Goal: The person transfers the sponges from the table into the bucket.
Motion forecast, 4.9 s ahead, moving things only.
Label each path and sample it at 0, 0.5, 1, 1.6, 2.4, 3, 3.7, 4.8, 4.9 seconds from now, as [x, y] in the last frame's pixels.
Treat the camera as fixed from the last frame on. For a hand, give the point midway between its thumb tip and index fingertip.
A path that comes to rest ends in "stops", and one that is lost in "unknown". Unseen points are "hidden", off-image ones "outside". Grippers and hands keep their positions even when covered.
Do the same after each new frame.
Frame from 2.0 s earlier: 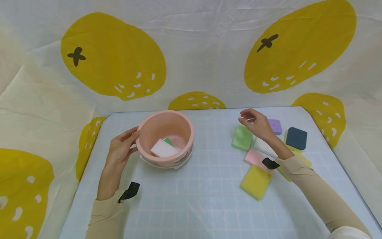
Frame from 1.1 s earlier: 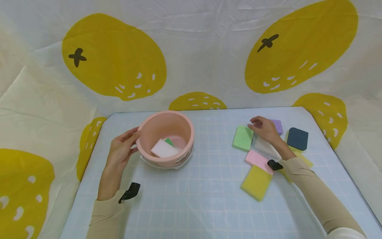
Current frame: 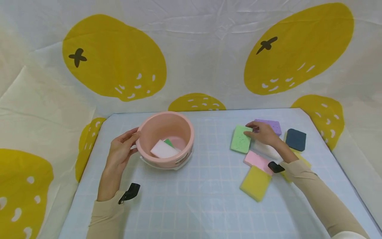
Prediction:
light green sponge: [241, 139] [238, 138] [235, 131] [226, 122] [205, 114] [190, 114] [177, 123] [173, 135] [173, 135]
right hand: [246, 131] [247, 128] [244, 121] [234, 110] [212, 102] [197, 102] [179, 109] [167, 125] [166, 125]

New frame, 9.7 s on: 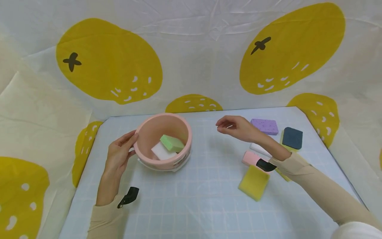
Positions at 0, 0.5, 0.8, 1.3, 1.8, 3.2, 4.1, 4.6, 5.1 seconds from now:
pink sponge: [256, 161] [256, 161] [256, 161] [256, 161] [256, 161] [257, 160] [246, 148] [240, 141] [231, 135]
right hand: [218, 129] [232, 137] [239, 142] [246, 149] [249, 155] [251, 152] [247, 137] [242, 129] [234, 123]

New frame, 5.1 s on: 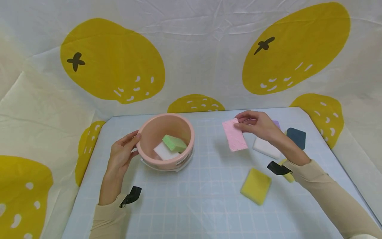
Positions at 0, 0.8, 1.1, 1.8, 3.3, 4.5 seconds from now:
pink sponge: [235, 135] [214, 126] [206, 123] [185, 123] [158, 146] [162, 148]
right hand: [237, 123] [216, 113] [207, 110] [185, 110] [154, 137] [159, 138]

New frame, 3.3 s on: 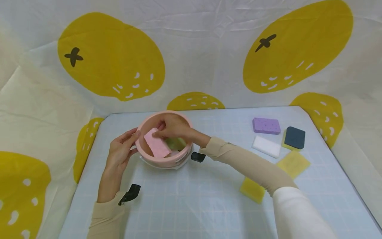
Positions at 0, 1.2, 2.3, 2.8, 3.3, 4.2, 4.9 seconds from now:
right hand: [153, 134] [158, 135] [179, 122] [194, 119] [209, 122] [232, 139] [241, 158]

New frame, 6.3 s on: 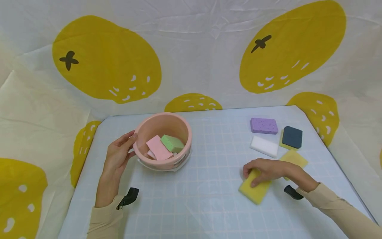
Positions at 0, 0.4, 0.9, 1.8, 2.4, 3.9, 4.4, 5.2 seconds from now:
thick yellow sponge: [255, 186] [256, 183] [248, 175] [231, 156] [222, 144] [184, 120] [175, 121] [167, 126]
right hand: [250, 184] [249, 180] [244, 172] [234, 153] [227, 139] [188, 115] [176, 116] [164, 125]

